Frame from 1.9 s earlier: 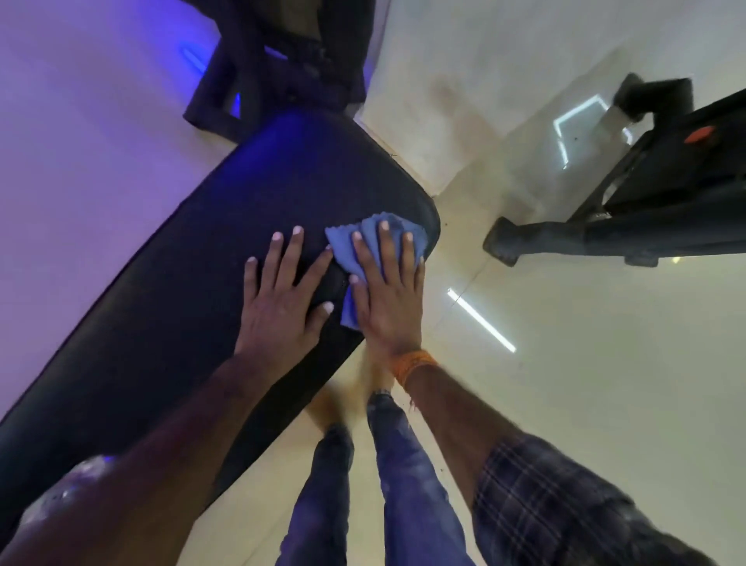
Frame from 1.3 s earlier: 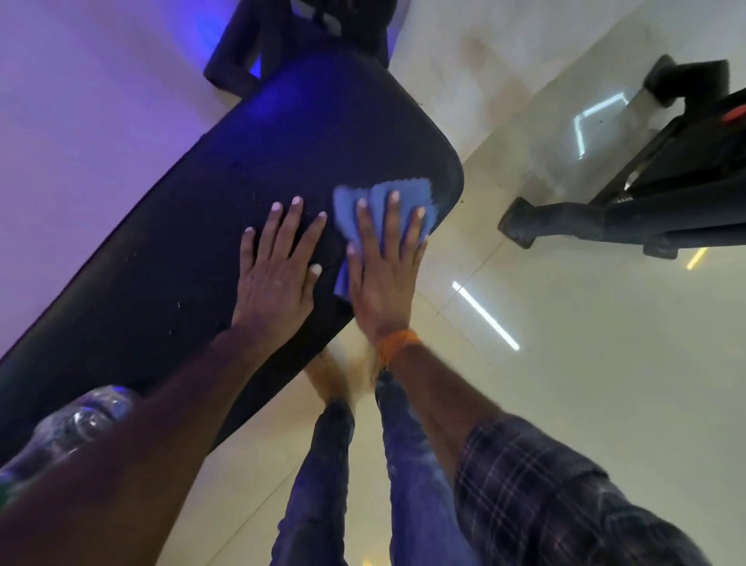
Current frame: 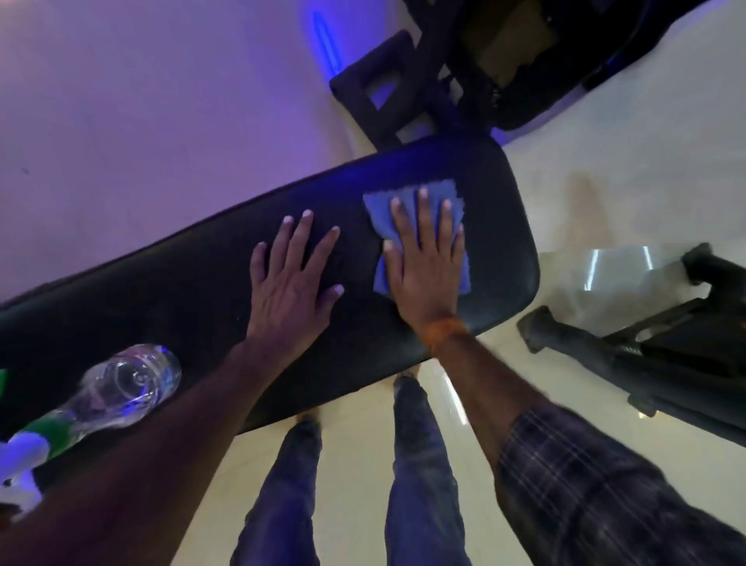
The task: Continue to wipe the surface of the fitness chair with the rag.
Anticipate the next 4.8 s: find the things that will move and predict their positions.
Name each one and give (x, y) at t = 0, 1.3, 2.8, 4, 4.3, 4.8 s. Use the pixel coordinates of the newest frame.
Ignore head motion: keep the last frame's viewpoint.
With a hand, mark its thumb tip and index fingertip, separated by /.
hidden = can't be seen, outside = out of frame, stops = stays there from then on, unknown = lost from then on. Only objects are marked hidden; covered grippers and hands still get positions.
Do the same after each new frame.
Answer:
blue rag: (415, 231) (346, 262) (377, 311) (310, 269) (247, 255) (242, 253)
left hand: (336, 284)/(326, 228) (300, 313)/(250, 291) (294, 374)/(266, 342) (275, 325)/(215, 318) (271, 317)/(210, 316) (264, 310)/(192, 315)
right hand: (394, 238)/(406, 198) (340, 292)/(306, 262) (360, 334)/(352, 293) (318, 300)/(279, 278) (255, 288)/(212, 266) (256, 281)/(208, 270)

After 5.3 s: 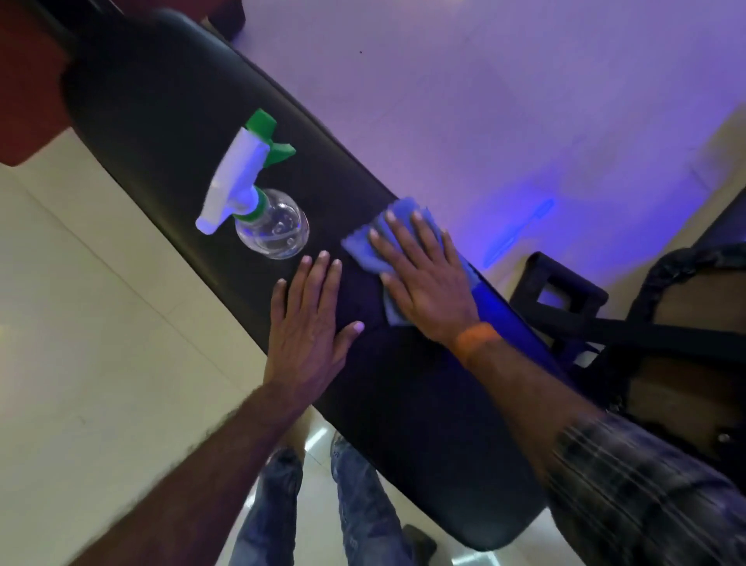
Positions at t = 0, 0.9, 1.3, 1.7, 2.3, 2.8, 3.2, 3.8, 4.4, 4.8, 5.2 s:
blue rag: (406, 254) (382, 338) (370, 359) (424, 319) (416, 346) (380, 332) (365, 304) (392, 358) (390, 430) (371, 417) (337, 380)
left hand: (359, 318)/(329, 264) (328, 336)/(323, 302) (348, 332)/(338, 326) (380, 296)/(382, 290) (334, 364)/(335, 308) (314, 354)/(309, 293) (306, 354)/(293, 290) (283, 357)/(294, 296) (303, 367)/(331, 326) (273, 349)/(298, 310) (248, 326)/(273, 289)
right hand: (388, 268)/(380, 227) (342, 347)/(369, 304) (387, 341)/(436, 324) (468, 331)/(476, 334) (370, 325)/(417, 290) (336, 326)/(360, 285) (321, 304)/(335, 261) (367, 340)/(393, 308) (367, 414)/(401, 392) (346, 403)/(386, 390) (315, 354)/(358, 347)

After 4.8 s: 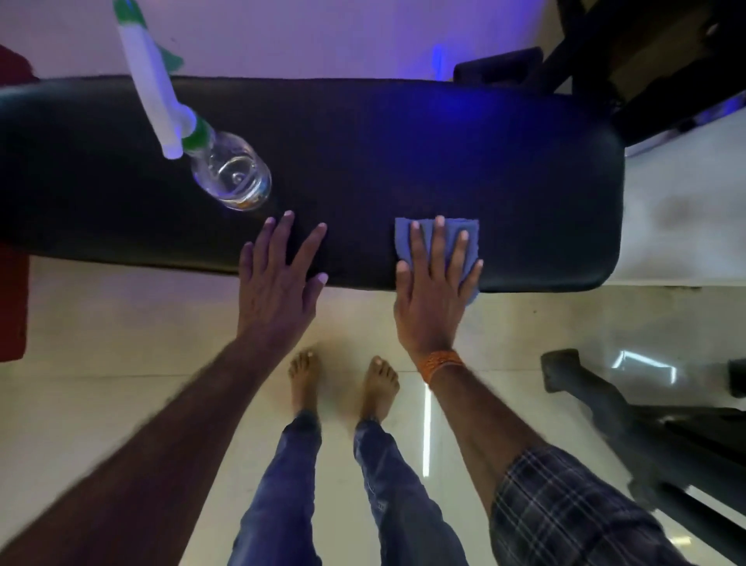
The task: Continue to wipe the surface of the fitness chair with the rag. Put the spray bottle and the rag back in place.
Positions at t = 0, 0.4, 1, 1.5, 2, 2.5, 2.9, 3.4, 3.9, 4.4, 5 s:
blue rag: (437, 254) (388, 249) (337, 228) (353, 260) (355, 255) (352, 243) (357, 263) (527, 523) hidden hidden hidden
clear spray bottle with white and green trigger: (205, 142) (205, 142) (205, 142) (205, 142) (205, 142) (205, 142) (198, 127) (203, 306) hidden hidden hidden
left hand: (322, 269)/(312, 224) (290, 271)/(279, 227) (253, 264)/(241, 227) (282, 269)/(271, 230) (313, 264)/(301, 222) (277, 241)/(237, 223) (248, 121)/(208, 108) (255, 291)/(229, 305) unknown
right hand: (411, 262)/(429, 226) (355, 246)/(381, 213) (308, 223)/(315, 185) (323, 266)/(340, 229) (327, 260)/(333, 221) (326, 251)/(321, 216) (353, 226)/(353, 238) (573, 463)/(486, 429) unknown

